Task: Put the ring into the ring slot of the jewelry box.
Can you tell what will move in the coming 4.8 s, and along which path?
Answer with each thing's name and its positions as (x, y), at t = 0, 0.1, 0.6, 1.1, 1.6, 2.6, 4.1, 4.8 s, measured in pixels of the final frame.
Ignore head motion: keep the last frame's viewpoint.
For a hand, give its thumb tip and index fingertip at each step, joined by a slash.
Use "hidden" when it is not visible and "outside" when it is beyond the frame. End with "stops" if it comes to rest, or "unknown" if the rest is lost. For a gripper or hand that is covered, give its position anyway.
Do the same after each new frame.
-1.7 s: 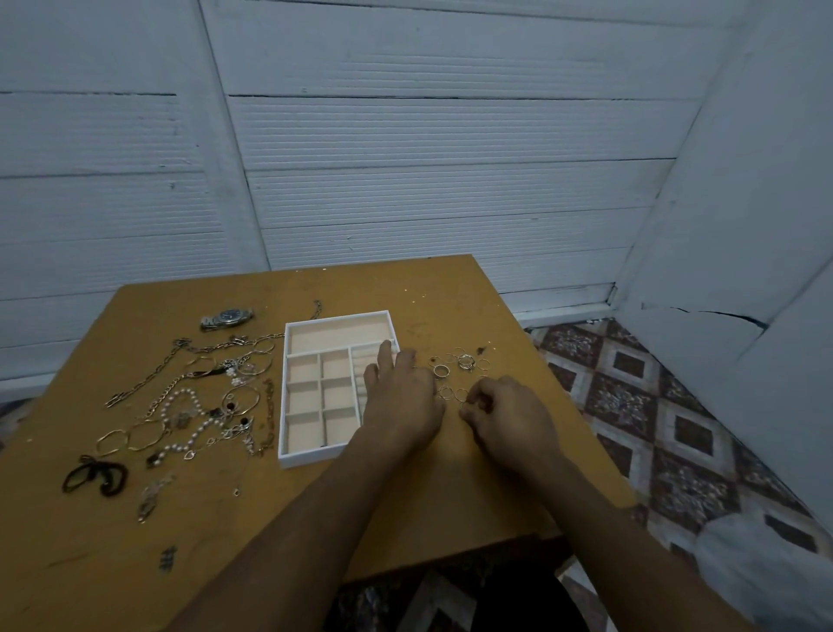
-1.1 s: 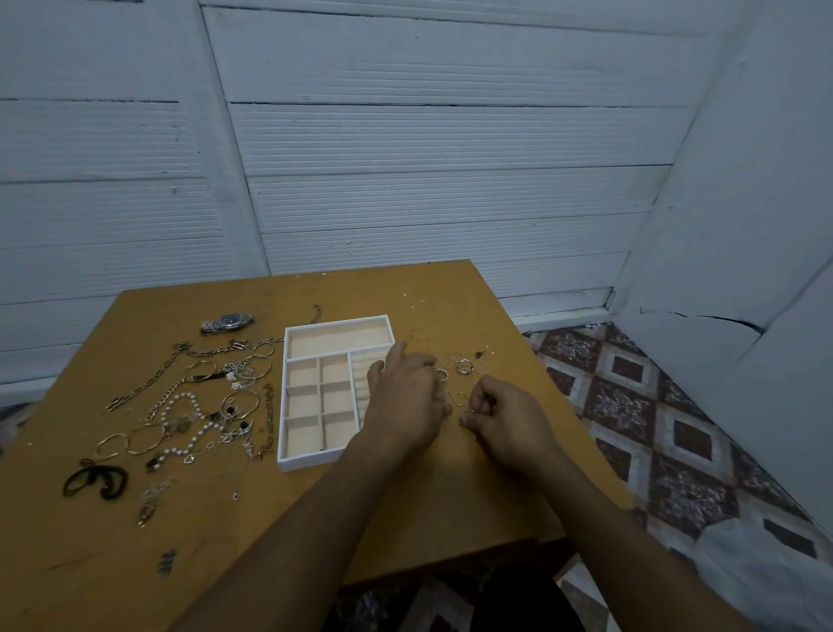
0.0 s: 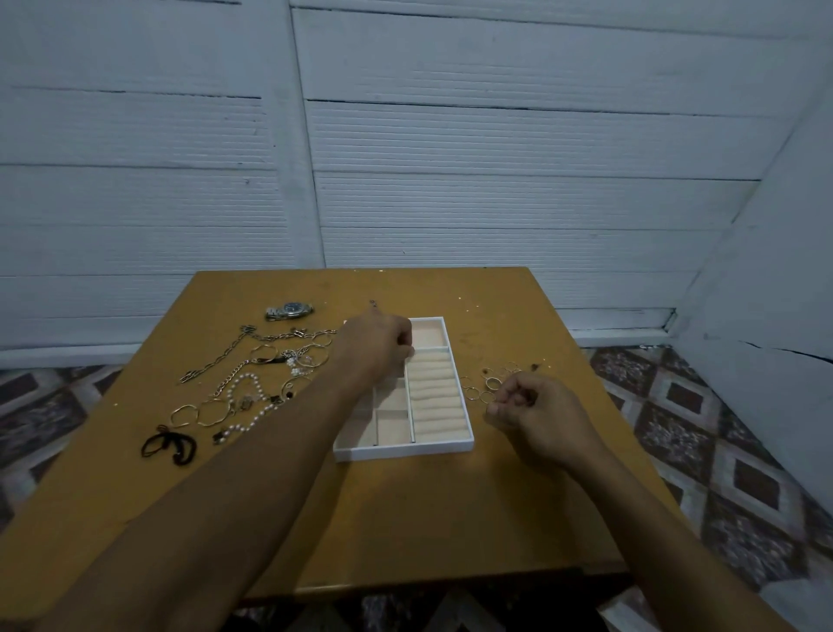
thin silver ring: hidden hidden hidden (496, 425) (501, 419) (432, 350) hidden (432, 359)
left hand: (409, 348)/(405, 346) (410, 348)/(406, 347) (409, 347)/(417, 346) (414, 349)/(419, 348) (402, 380)/(418, 355) (368, 369)/(377, 353) (384, 380)/(388, 364) (392, 382)/(396, 365)
right hand: (488, 405)/(497, 408) (486, 408)/(494, 409) (490, 413)/(497, 413) (494, 416)/(502, 417) (498, 410)/(506, 414) (437, 347)/(438, 352) (447, 359)/(426, 350) (471, 331)/(457, 320)

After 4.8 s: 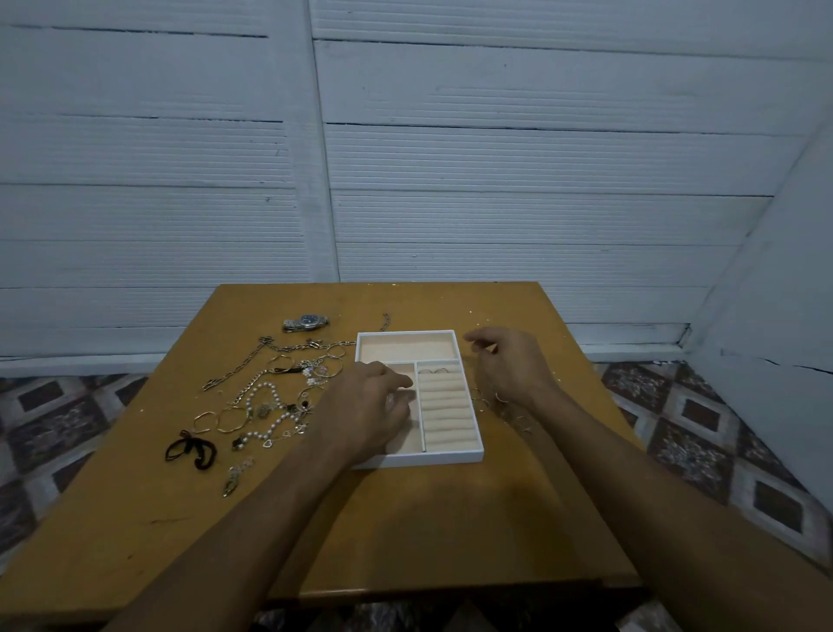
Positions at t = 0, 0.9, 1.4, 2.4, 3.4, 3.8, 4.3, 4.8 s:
left hand: (404, 392)/(408, 376) (514, 416)/(513, 403) (515, 418)/(509, 412) (508, 413)/(501, 405) (436, 373)/(436, 370) (433, 375)/(434, 377) (442, 359)/(441, 361) (455, 356)/(458, 358)
right hand: (481, 344)/(467, 333) (570, 436)/(556, 429) (563, 438)/(547, 430) (558, 440)/(544, 432) (522, 430)/(528, 432) (526, 433)/(529, 432) (507, 418)/(504, 413) (510, 407)/(506, 407)

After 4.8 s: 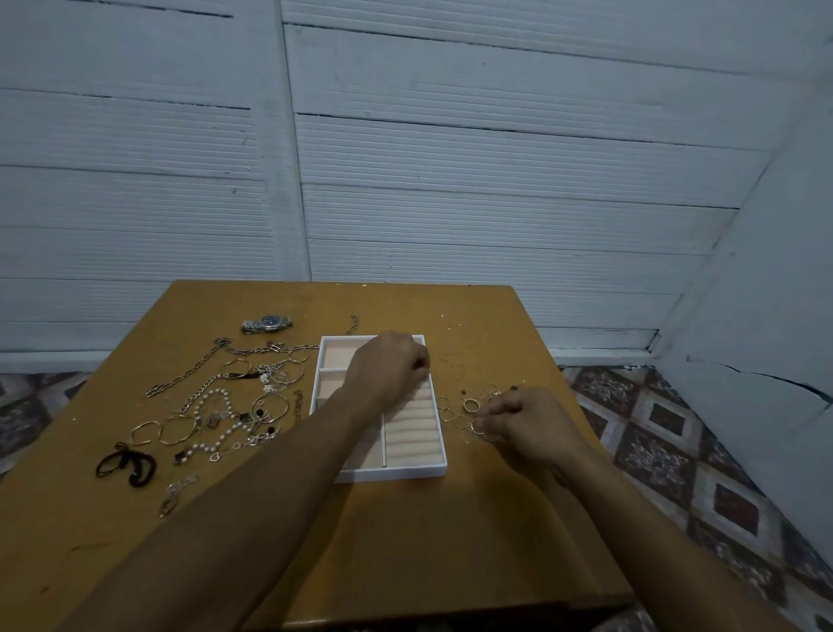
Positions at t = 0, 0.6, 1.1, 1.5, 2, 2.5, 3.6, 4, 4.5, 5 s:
thin silver band ring: (478, 427) (481, 429) (480, 427) (456, 406) (389, 380) hidden hidden hidden (391, 389) (391, 389)
left hand: (422, 364)/(425, 365) (419, 366)/(429, 366) (404, 386)/(422, 376) (361, 370)/(372, 357) (284, 408)/(296, 392) (289, 414)/(302, 406) (312, 409)/(325, 391) (432, 414)/(430, 399) (476, 436)/(479, 419) (473, 437)/(469, 430)
right hand: (476, 418)/(473, 419) (480, 422)/(477, 422) (481, 417)/(476, 421) (455, 394)/(455, 398) (393, 375)/(386, 379) (393, 379)/(385, 378) (400, 383)/(384, 378) (486, 405)/(475, 405) (515, 432)/(510, 431) (503, 427)/(496, 423)

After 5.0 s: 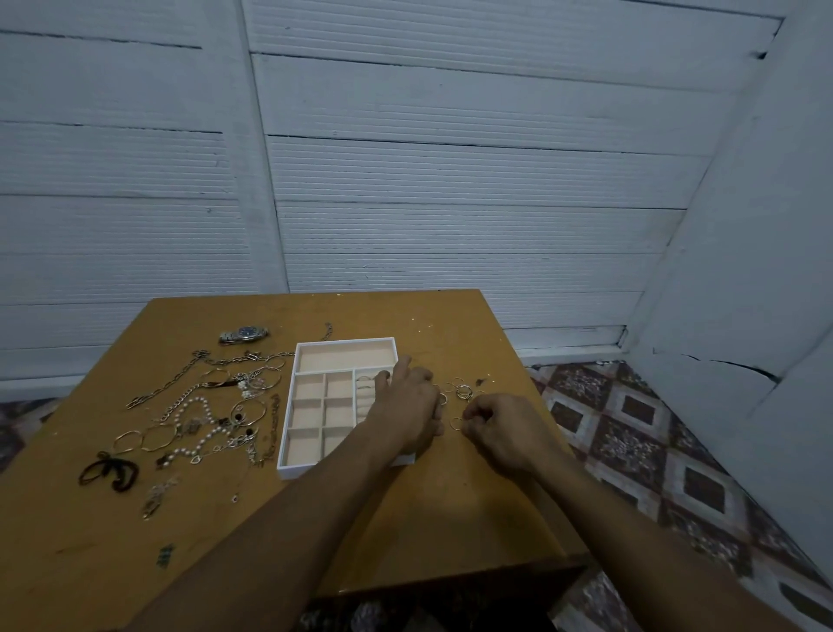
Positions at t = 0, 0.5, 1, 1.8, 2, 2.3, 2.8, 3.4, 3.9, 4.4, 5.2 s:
small thin ring: hidden hidden (356, 402) (356, 387) (371, 381) hidden hidden hidden hidden (379, 385) (379, 385)
small silver ring: hidden hidden hidden hidden (402, 395) (405, 396) (406, 391) (411, 391) (393, 381) (386, 379) hidden
left hand: (441, 427)/(437, 420) (432, 409)/(421, 403) (355, 389)/(351, 395) (353, 371)/(354, 373) (371, 367)/(370, 367) (378, 367)/(376, 365) (368, 366)/(375, 360) (375, 374)/(384, 369) (364, 378)/(378, 365) (336, 380)/(343, 371) (343, 381)/(350, 372)
right hand: (467, 415)/(462, 413) (457, 418)/(449, 416) (462, 421)/(462, 421) (411, 380)/(404, 386) (416, 383)/(408, 387) (414, 382)/(410, 387) (415, 384)/(411, 389) (417, 384)/(415, 390) (403, 371)/(401, 378) (399, 372)/(390, 373) (401, 388)/(386, 374)

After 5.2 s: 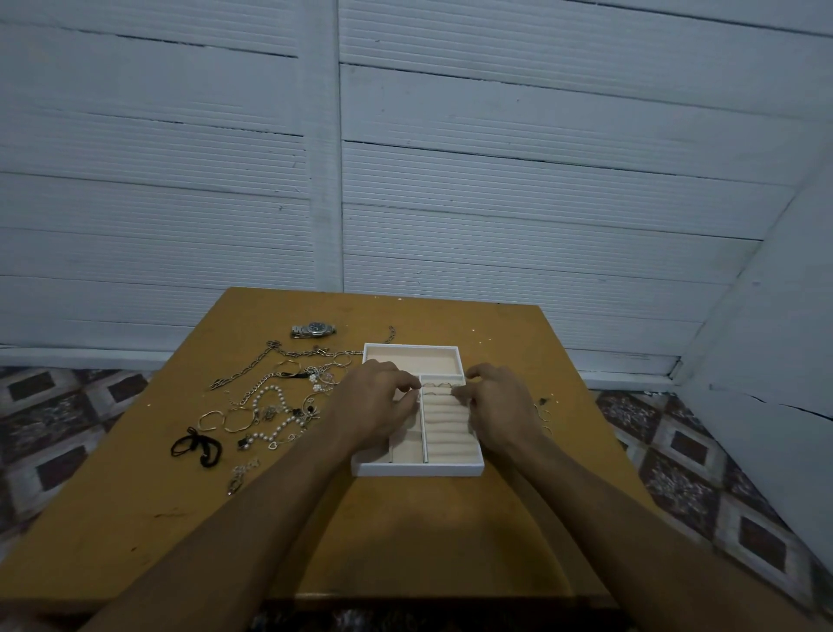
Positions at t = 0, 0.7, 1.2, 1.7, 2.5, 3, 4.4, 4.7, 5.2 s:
thin gold ring: hidden hidden hidden hidden (414, 399) (432, 394) (431, 398) stops
thin wire ring: hidden hidden hidden hidden hidden (498, 404) (470, 402) (451, 398) (440, 399)
left hand: (416, 386)/(420, 378) (498, 417)/(494, 409) (505, 424)/(493, 405) (507, 426)/(500, 418) (415, 386)/(417, 387) (433, 386)/(436, 387) (422, 400)/(437, 386) (403, 396)/(411, 384) (410, 399)/(411, 396)
right hand: (467, 399)/(452, 383) (556, 417)/(553, 416) (546, 426)/(553, 424) (543, 427)/(546, 432) (552, 429)/(547, 431) (507, 398)/(500, 399) (479, 396)/(472, 398) (458, 391)/(448, 393) (445, 392)/(435, 391)

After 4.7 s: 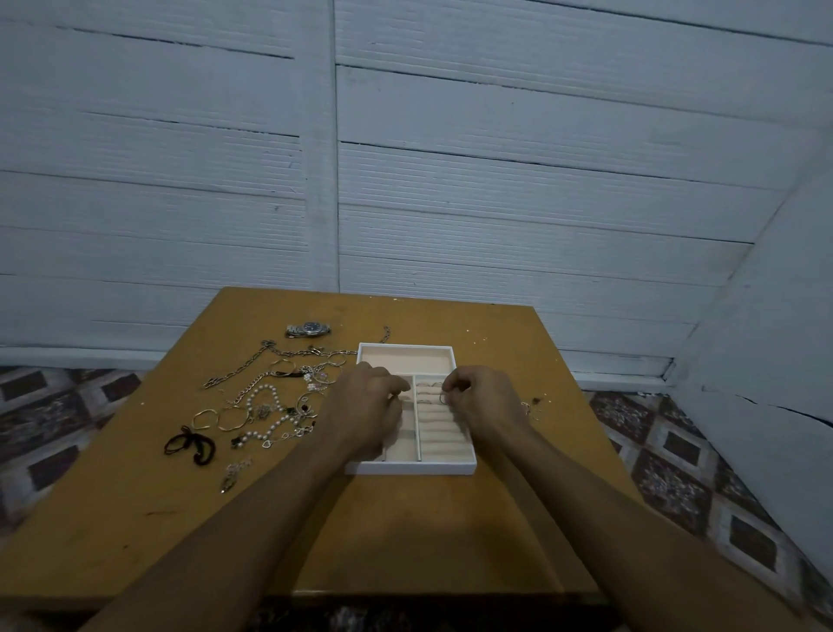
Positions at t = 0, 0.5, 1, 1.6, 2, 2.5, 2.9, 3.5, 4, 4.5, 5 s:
slim metal ring: hidden hidden hidden hidden hidden hidden hidden (471, 400) (433, 398) (410, 407) (403, 408)
tiny metal ring: hidden hidden hidden hidden hidden (541, 413) hidden hidden hidden (477, 399) (456, 399)
left hand: (396, 395)/(405, 384) (403, 398)/(404, 395) (398, 398)/(400, 391) (434, 395)/(438, 392) (488, 402)/(484, 399) (475, 411)/(474, 400) (485, 408)/(482, 401) (470, 383)/(475, 383) (430, 384)/(435, 383) (406, 399)/(414, 395) (393, 401)/(405, 399)
right hand: (452, 390)/(442, 392) (438, 391)/(429, 391) (442, 392)/(427, 385) (488, 388)/(478, 372) (555, 407)/(544, 394) (542, 410)/(538, 398) (539, 412)/(533, 410) (540, 417)/(543, 417) (542, 421)/(546, 423) (489, 387)/(481, 390) (456, 395)/(452, 396)

